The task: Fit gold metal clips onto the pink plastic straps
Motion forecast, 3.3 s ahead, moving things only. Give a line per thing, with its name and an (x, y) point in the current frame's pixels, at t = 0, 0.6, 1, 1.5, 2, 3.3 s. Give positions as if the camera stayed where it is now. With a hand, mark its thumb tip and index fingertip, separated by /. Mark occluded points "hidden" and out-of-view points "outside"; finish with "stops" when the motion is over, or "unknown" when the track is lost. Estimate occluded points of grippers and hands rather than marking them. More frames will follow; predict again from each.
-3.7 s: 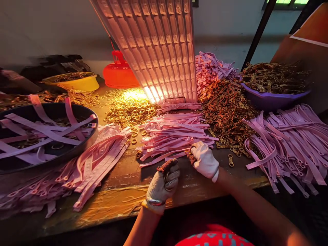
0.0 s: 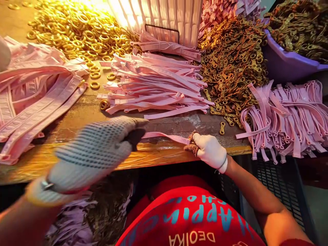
pink plastic strap: (165, 136) (134, 130) stops
gold metal clip: (191, 139) (196, 141) (189, 135) (186, 130) hidden hidden
gold metal clip: (222, 128) (208, 129) (194, 130) (194, 121) hidden hidden
bunch of gold rings: hidden (171, 147) (177, 153) (173, 145) (179, 144) (147, 111)
left hand: (148, 135)/(147, 132) (180, 131)/(186, 126) (189, 132)/(192, 132) (180, 124)/(183, 133) (189, 124)/(186, 132) (156, 96)/(157, 98)
right hand: (185, 148)/(190, 142) (215, 128)/(214, 124) (189, 138)/(187, 126) (187, 125)/(190, 121) (191, 134)/(187, 128) (176, 121)/(176, 119)

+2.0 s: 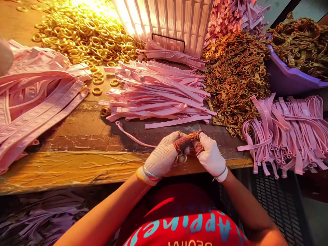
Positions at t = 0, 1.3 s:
bunch of gold rings: (181, 158) (150, 122)
left hand: (192, 137)/(189, 145) (160, 105)/(161, 109)
right hand: (194, 147)/(189, 140) (179, 132)/(178, 129)

